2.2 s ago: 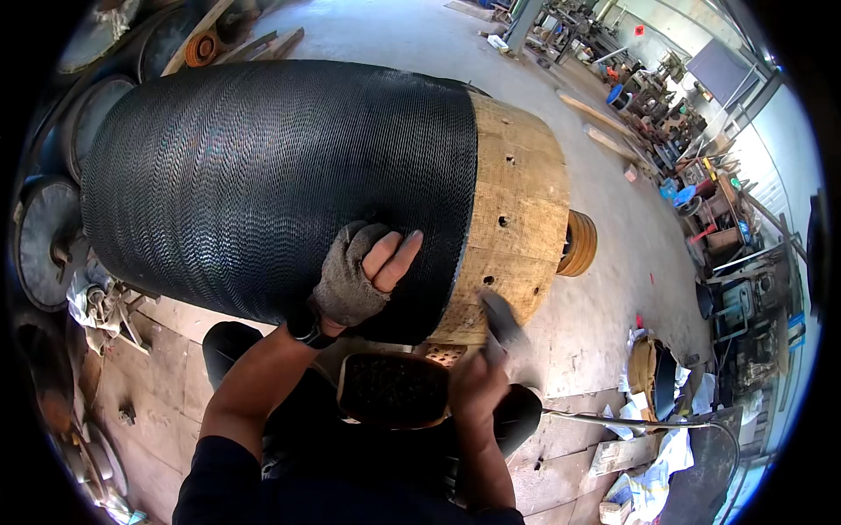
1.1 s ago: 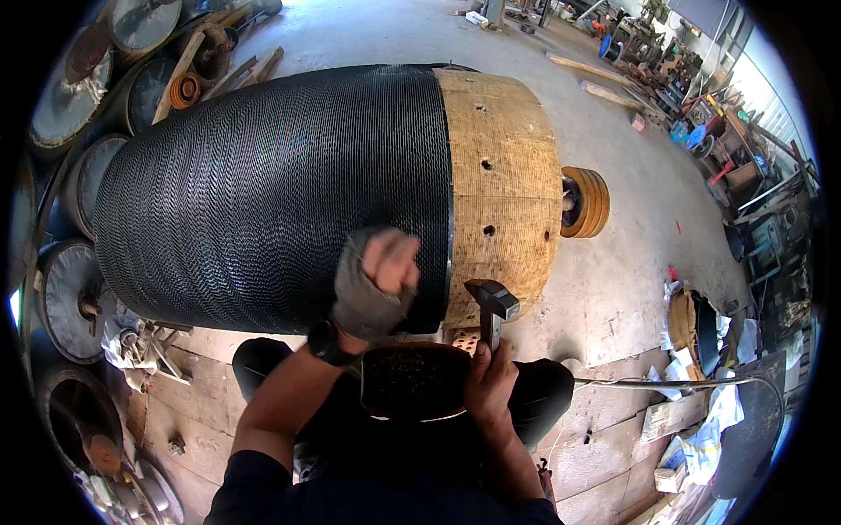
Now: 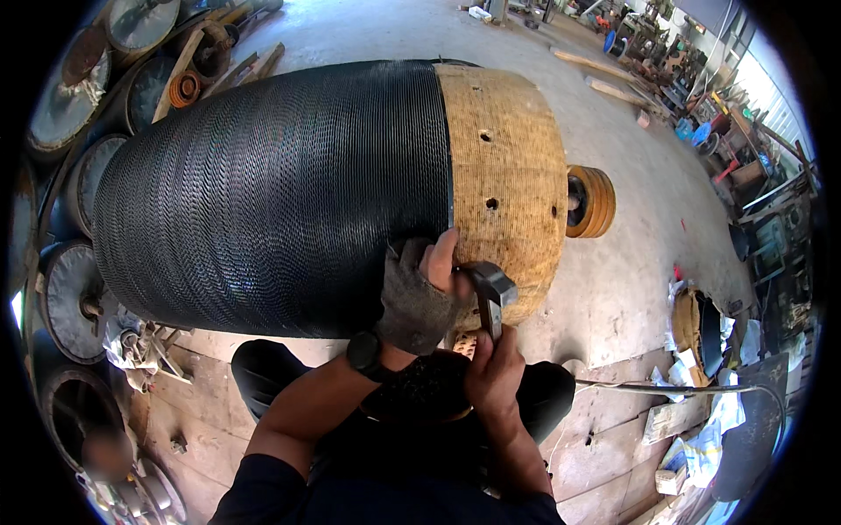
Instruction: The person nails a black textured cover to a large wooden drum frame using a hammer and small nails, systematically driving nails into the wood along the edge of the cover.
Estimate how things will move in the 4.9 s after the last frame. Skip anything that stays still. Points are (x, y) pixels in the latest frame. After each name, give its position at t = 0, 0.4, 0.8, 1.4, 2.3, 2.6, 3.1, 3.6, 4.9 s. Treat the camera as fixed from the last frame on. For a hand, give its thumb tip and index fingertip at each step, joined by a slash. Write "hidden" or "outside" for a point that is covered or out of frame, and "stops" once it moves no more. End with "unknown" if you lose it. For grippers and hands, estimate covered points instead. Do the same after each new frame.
metal hammer with wooden handle: (490, 302) (526, 349) (491, 314) (484, 300) (536, 343) (511, 318) (500, 303) (498, 323) (493, 328)
left hand: (456, 273)/(453, 229) (444, 356)/(446, 322) (434, 397)/(430, 386) (430, 392)/(427, 370) (389, 239)/(405, 212) (396, 244)/(403, 216) (391, 236)/(408, 208) (383, 226)/(404, 196) (454, 293)/(449, 241)
right hand: (477, 337)/(494, 324) (487, 349)/(496, 328) (482, 336)/(485, 335) (475, 332)/(487, 317) (494, 360)/(487, 359) (490, 352)/(493, 351) (484, 336)/(492, 335) (484, 354)/(490, 360) (474, 357)/(488, 347)

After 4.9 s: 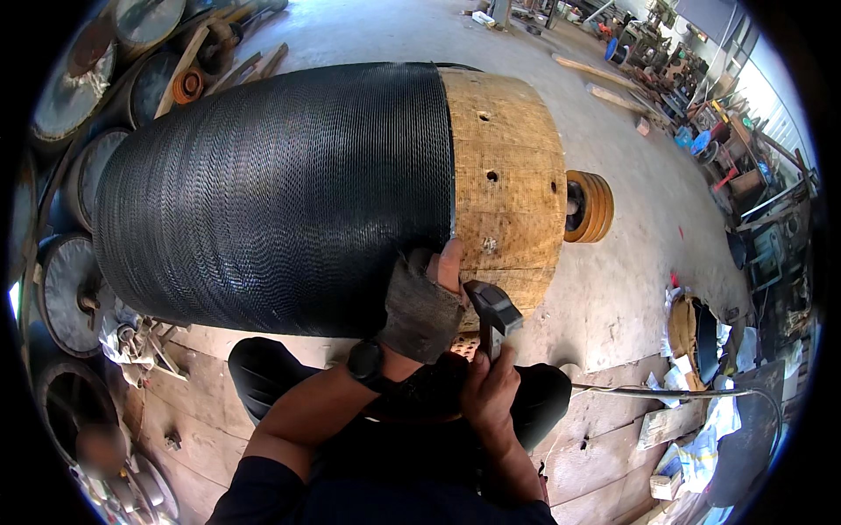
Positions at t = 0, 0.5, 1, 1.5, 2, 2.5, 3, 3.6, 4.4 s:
metal hammer with wooden handle: (493, 322) (499, 326) (473, 317) (509, 323) (485, 311) (511, 331) (485, 304) (526, 337) (490, 311)
left hand: (456, 286)/(453, 236) (443, 395)/(438, 373) (439, 393)/(432, 390) (441, 391)/(437, 385) (439, 399)/(434, 396) (442, 403)/(437, 398) (439, 400)/(438, 396) (393, 271)/(396, 257) (393, 253)/(402, 235)
right hand: (475, 350)/(488, 340) (486, 357)/(494, 354) (477, 350)/(493, 337) (489, 354)/(505, 346) (487, 345)/(489, 347) (496, 357)/(496, 358) (478, 341)/(492, 340) (492, 360)/(498, 355) (479, 343)/(490, 343)

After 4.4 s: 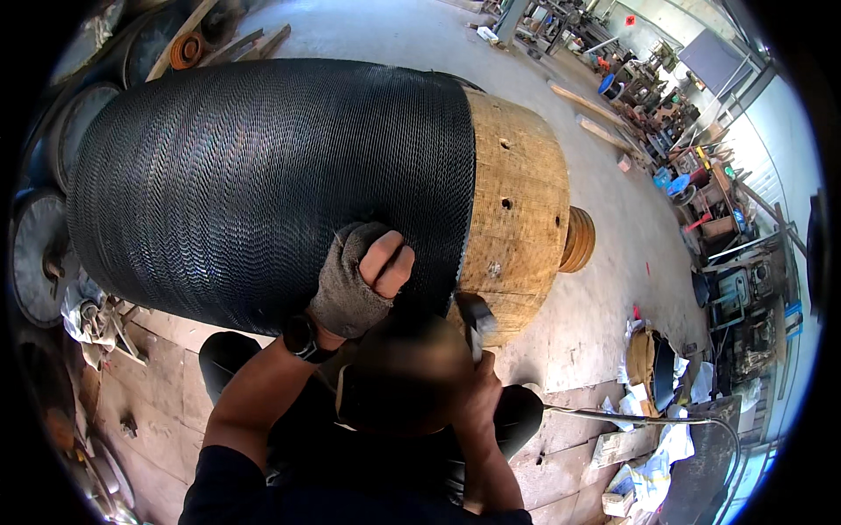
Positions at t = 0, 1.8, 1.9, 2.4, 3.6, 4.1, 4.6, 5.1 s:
metal hammer with wooden handle: (474, 328) (472, 328) (478, 337) (480, 344) (536, 396) (474, 335) (471, 346) (462, 345)
left hand: (397, 265)/(413, 251) (445, 305)/(459, 262) (446, 309)/(459, 264) (420, 415)/(414, 395) (399, 265)/(414, 249) (399, 252)/(423, 235) (386, 235)/(415, 211) (430, 322)/(451, 300)
right hand: (461, 358)/(471, 359) (459, 369)/(469, 363) (459, 367)/(470, 363) (470, 378)/(466, 382) (474, 382)/(473, 387) (459, 363)/(469, 366) (458, 377)/(462, 379) (453, 379)/(455, 385)

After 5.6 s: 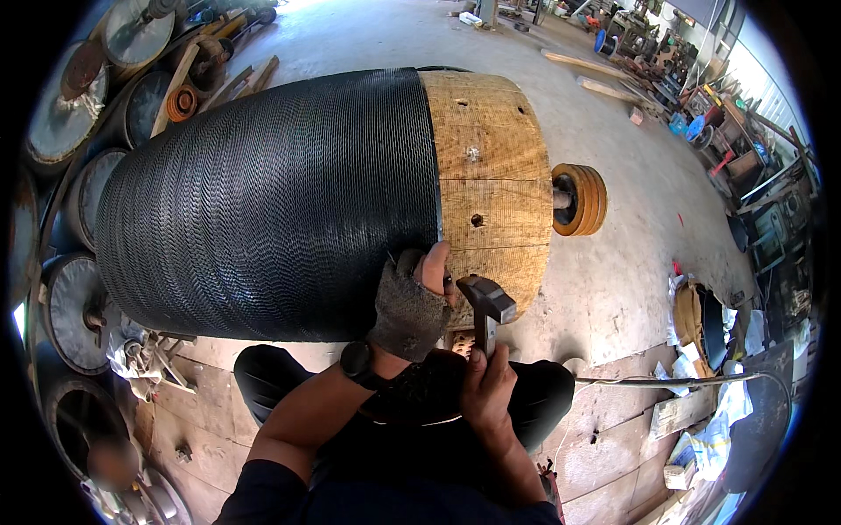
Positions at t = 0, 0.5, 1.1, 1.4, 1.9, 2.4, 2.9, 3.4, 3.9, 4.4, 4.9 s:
metal hammer with wooden handle: (486, 314) (530, 337) (482, 308) (478, 309) (527, 335) (498, 319) (486, 317) (482, 310) (488, 318) (487, 316) (545, 374)
left hand: (444, 286)/(444, 241) (439, 328)/(436, 287) (438, 385)/(428, 374) (429, 372)/(426, 349) (382, 247)/(395, 222) (366, 223)/(381, 193) (436, 304)/(436, 273) (442, 293)/(441, 251) (451, 286)/(444, 239) (437, 396)/(430, 378) (445, 394)/(430, 378)
right hand: (471, 353)/(480, 354) (499, 361)/(497, 358) (472, 351)/(482, 353) (476, 339)/(485, 347) (481, 363)/(488, 356) (487, 353)/(487, 362) (473, 355)/(482, 352) (470, 349)/(481, 346) (471, 354)/(485, 345) (473, 353)/(479, 351) (493, 363)/(493, 365)

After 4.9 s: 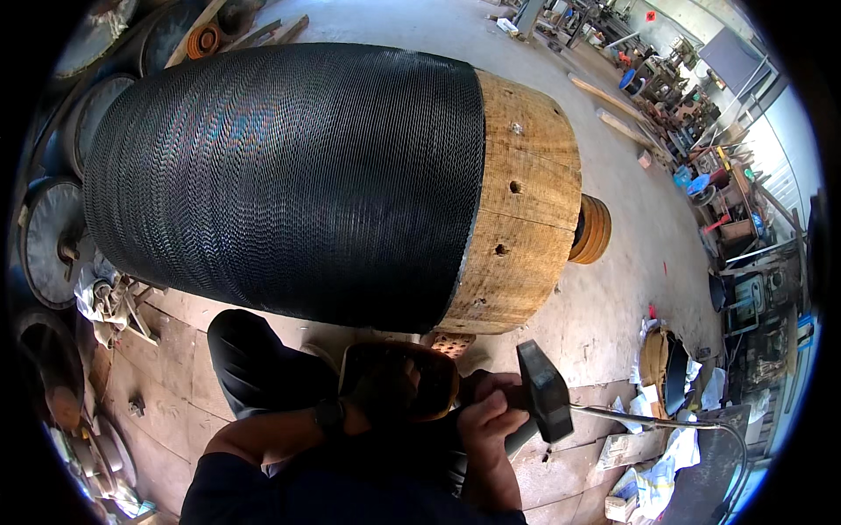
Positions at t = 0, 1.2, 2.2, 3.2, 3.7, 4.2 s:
metal hammer with wooden handle: (535, 392) (484, 317) (484, 333) (480, 304) (536, 365) (481, 303)
left hand: (428, 395)/(414, 376) (396, 232)/(415, 218) (443, 300)/(458, 276) (454, 286)/(460, 234) (414, 400)/(412, 379) (431, 406)/(414, 372)
right hand: (488, 374)/(486, 376) (467, 349)/(478, 354) (469, 363)/(469, 371) (468, 348)/(476, 349) (495, 373)/(490, 376) (475, 342)/(481, 347)

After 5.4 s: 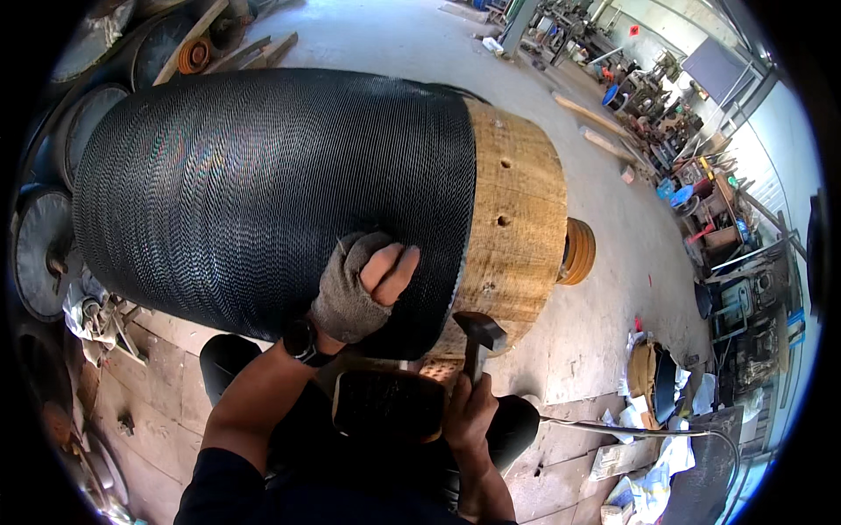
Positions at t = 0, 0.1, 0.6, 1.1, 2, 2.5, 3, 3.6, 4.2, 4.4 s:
metal hammer with wooden handle: (477, 345) (506, 372) (503, 287) (457, 268) (502, 295) (532, 324) (510, 303) (473, 354) (470, 339) (473, 347)
large wooden drum with black textured cover: (325, 209) (324, 211) (318, 209) (318, 205) (323, 205) (321, 205) (320, 205) (343, 215) stops
left hand: (398, 264)/(419, 243) (397, 270)/(416, 249) (389, 268)/(414, 250) (389, 273)/(414, 251) (393, 275)/(415, 256) (390, 271)/(417, 254) (396, 262)/(418, 245) (411, 267)/(427, 248) (447, 311)/(459, 276) (448, 315)/(452, 270)
right hand: (464, 371)/(466, 376) (470, 392)/(475, 380) (468, 328)/(483, 304) (447, 321)/(475, 266) (487, 336)/(486, 333) (503, 351)/(492, 350) (495, 339)/(484, 352) (461, 390)/(460, 386) (455, 378)/(461, 376) (454, 379)/(464, 374)

